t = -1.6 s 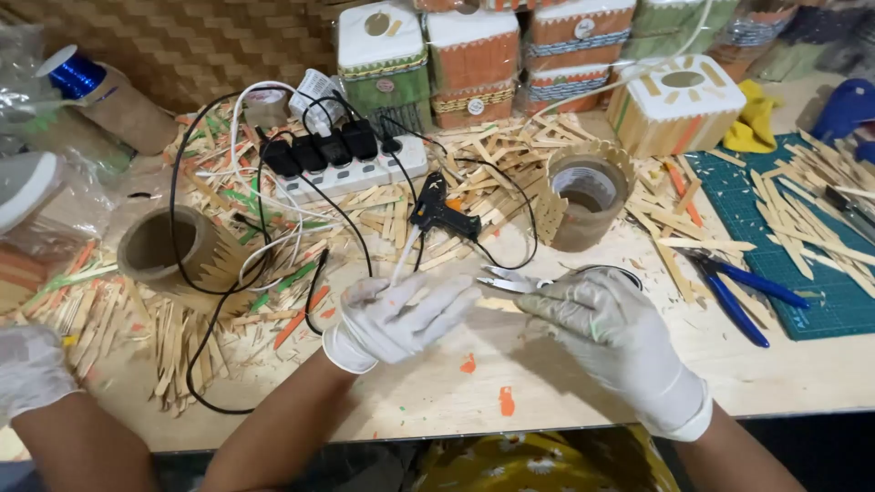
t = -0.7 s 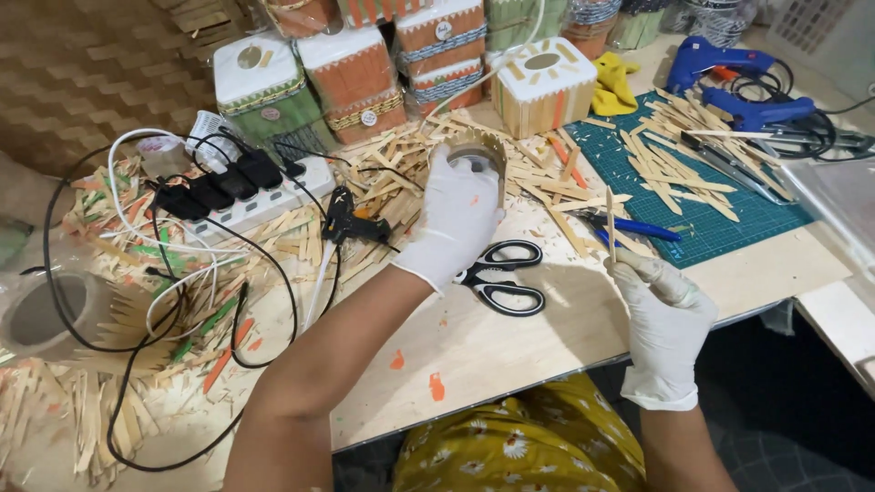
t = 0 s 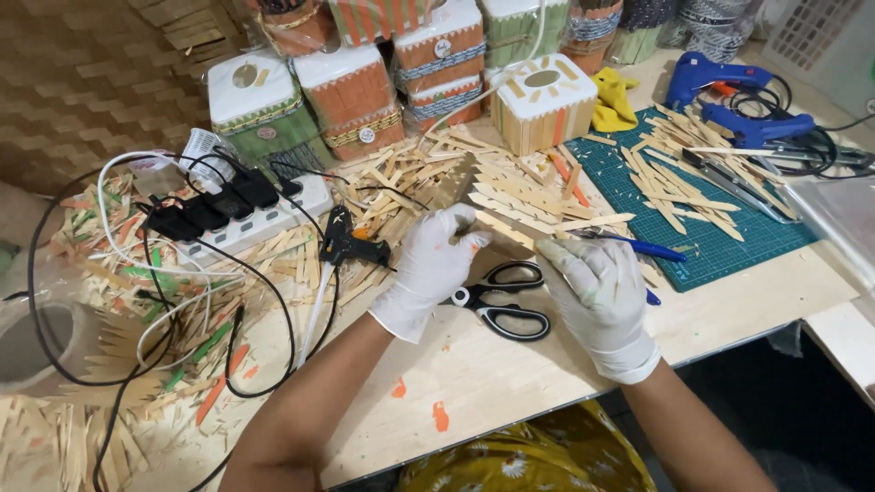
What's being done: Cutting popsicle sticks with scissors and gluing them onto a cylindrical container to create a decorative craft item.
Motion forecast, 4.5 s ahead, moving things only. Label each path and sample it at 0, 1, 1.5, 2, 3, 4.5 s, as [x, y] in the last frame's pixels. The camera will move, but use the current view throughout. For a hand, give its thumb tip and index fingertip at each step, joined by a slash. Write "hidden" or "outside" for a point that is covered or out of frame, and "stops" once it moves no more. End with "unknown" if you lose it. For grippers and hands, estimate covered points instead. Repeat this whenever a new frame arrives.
cardboard cylinder covered with sticks: [503, 205] [486, 207] [483, 205] [489, 207] [484, 211] [470, 179]
pointed popsicle stick: [509, 230] [479, 217] [477, 218] [477, 216] [491, 230] [570, 249]
left hand: [489, 237]/[477, 229] [476, 236]/[471, 222] [484, 236]/[478, 219] [480, 233]/[468, 227] [481, 232]/[469, 226] [452, 208]/[446, 189]
right hand: [538, 254]/[542, 249] [510, 238]/[510, 230] [511, 238]/[509, 231] [517, 238]/[511, 228] [517, 238]/[538, 236] [551, 236]/[564, 226]

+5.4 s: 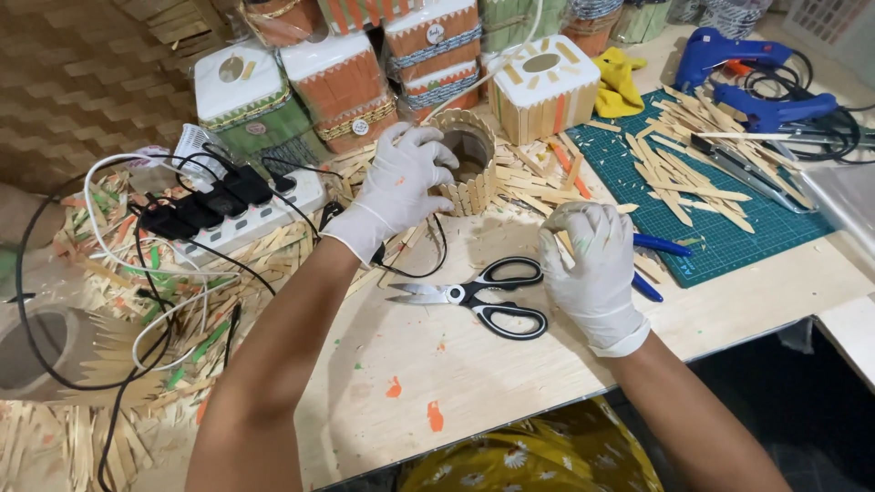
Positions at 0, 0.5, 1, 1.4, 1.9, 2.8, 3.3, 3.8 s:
cardboard cylinder covered with sticks: [459, 164] [462, 162] [463, 157] [442, 156] [383, 153] [404, 155] [429, 165] [470, 193]
left hand: [452, 212]/[445, 188] [449, 207]/[447, 185] [461, 206]/[452, 174] [430, 207]/[418, 141] [362, 232]/[351, 161] [396, 218]/[359, 132] [414, 233]/[404, 191] [460, 248]/[449, 209]
right hand: [544, 232]/[552, 231] [543, 234]/[550, 231] [543, 231]/[553, 231] [541, 231]/[552, 231] [483, 243]/[479, 244] [457, 224]/[460, 224] [435, 168]/[444, 147] [531, 153]/[528, 149]

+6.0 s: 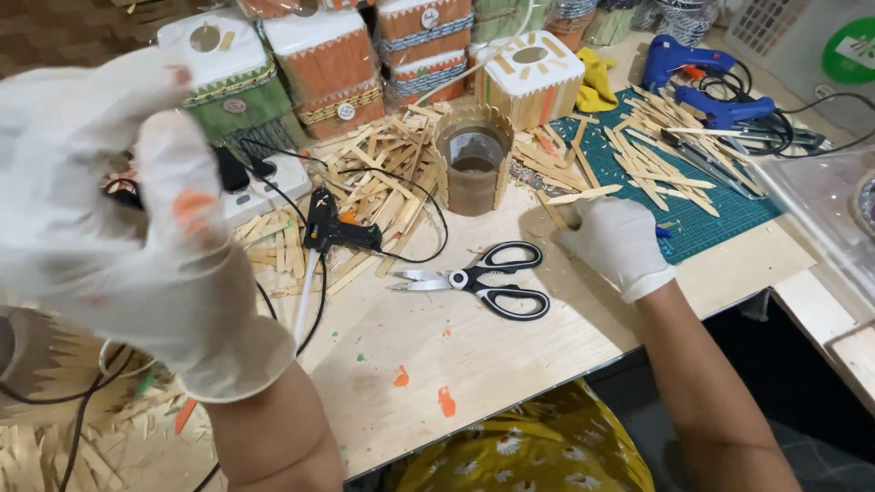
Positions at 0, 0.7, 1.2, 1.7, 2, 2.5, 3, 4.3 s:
plain wooden popsicle stick: [552, 212] [517, 226] [477, 199] [452, 173] [420, 143] [454, 213] [441, 242] [419, 239]
left hand: [168, 142]/[169, 87] [490, 218]/[461, 202] [478, 189]/[469, 210] [449, 170]/[451, 144] [414, 168]/[399, 170] [451, 232]/[429, 227] [456, 243]/[436, 236] [426, 224]/[409, 223]
right hand: [563, 231]/[587, 236] [524, 244]/[527, 249] [503, 276]/[504, 238] [504, 306]/[492, 260] [503, 282]/[496, 247] [458, 204]/[465, 192] [444, 219]/[449, 208] [437, 243]/[447, 220]

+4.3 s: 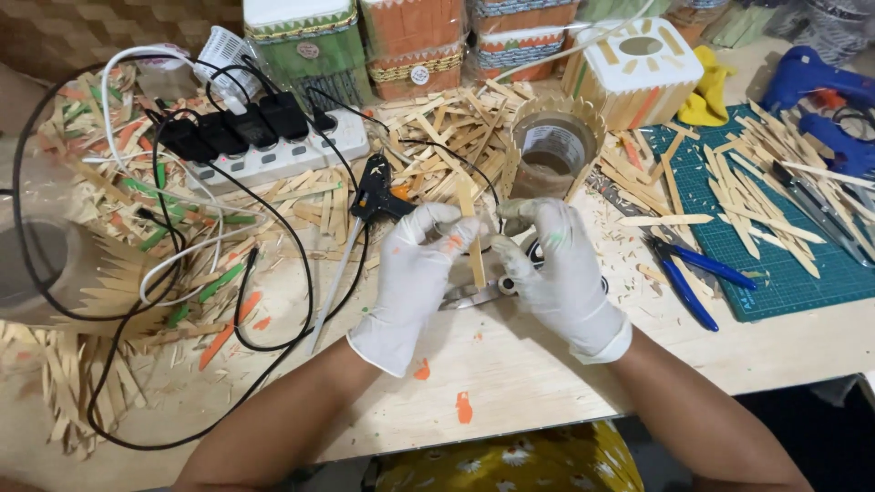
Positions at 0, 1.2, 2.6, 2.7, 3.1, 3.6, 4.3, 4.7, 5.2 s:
black and white scissors: [509, 284] [518, 272] [491, 236] [492, 237] [494, 238] [487, 250] [489, 249] [485, 255] [481, 254]
plain wooden popsicle stick: [470, 232] [344, 126] [426, 176] [427, 178] [433, 182] [437, 185] [425, 187] stops
left hand: [482, 220]/[464, 213] [345, 138]/[336, 117] [435, 182]/[415, 163] [435, 183]/[415, 163] [432, 181]/[414, 162] [438, 185]/[422, 169] [428, 184]/[412, 166] [433, 190]/[418, 171] [430, 191]/[417, 174]
right hand: [492, 244]/[508, 222] [551, 287]/[541, 269] [485, 293]/[490, 271] [488, 288]/[494, 271] [492, 283]/[500, 273] [483, 294]/[491, 289] [479, 290]/[496, 290] [483, 300]/[491, 301] [473, 297]/[489, 299]

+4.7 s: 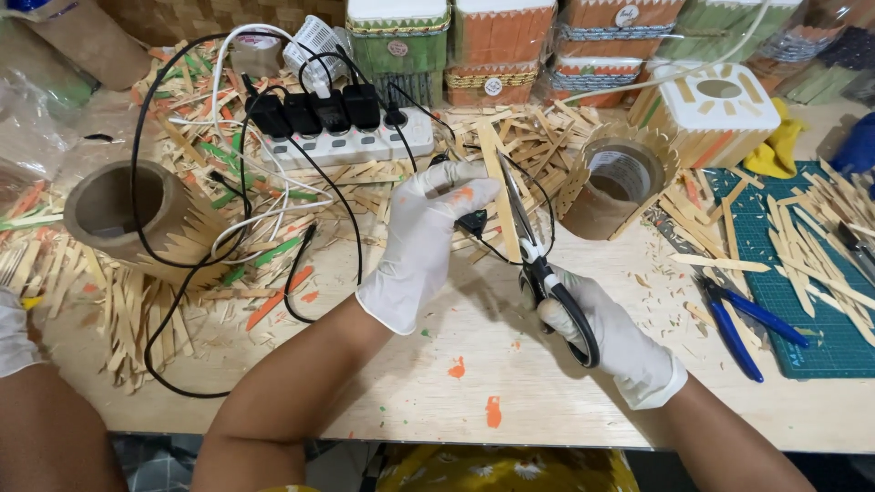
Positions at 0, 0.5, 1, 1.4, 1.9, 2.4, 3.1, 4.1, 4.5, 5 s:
black and white scissors: [536, 262] [533, 260] [538, 254] [534, 261] [598, 228] [608, 234] [556, 256] [554, 256] [575, 236] [557, 248]
plain wooden popsicle stick: [499, 191] [496, 191] [496, 195] [490, 180] [524, 223] [561, 231] [534, 220] [537, 233] [531, 239] [531, 219]
left hand: [501, 191]/[488, 171] [499, 191]/[487, 174] [500, 192]/[489, 177] [491, 175]/[477, 168] [538, 214]/[525, 172] [560, 254]/[520, 166] [539, 229]/[532, 254] [542, 241]/[537, 257] [544, 230]/[547, 241] [535, 215]/[543, 231]
right hand: [528, 305]/[531, 309] [519, 300]/[531, 306] [516, 297]/[535, 297] [513, 297]/[532, 296] [536, 276]/[548, 253] [545, 279]/[563, 263] [513, 282]/[524, 273] [518, 285]/[520, 283] [565, 267]/[523, 244] [521, 284]/[520, 268]

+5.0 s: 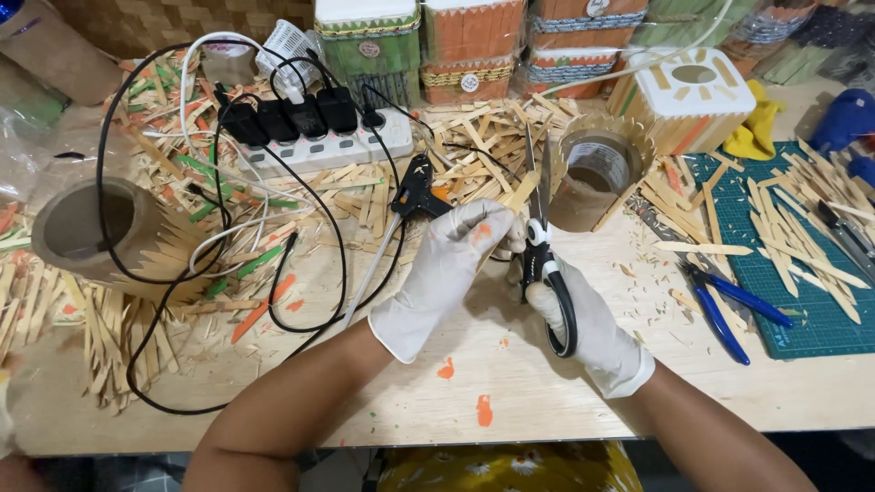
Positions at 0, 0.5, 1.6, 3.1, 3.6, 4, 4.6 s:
plain wooden popsicle stick: [507, 216] [515, 223] [517, 231] [512, 225] [517, 233] stops
left hand: [511, 212]/[520, 227] [522, 236]/[524, 246] [524, 248]/[524, 242] [513, 230]/[515, 244] [517, 244]/[519, 257] stops
right hand: [502, 282]/[502, 265] [501, 284]/[503, 275] [510, 281]/[515, 283] [496, 278]/[502, 262] [497, 280]/[495, 260] [506, 283]/[499, 267] [511, 280]/[518, 292]

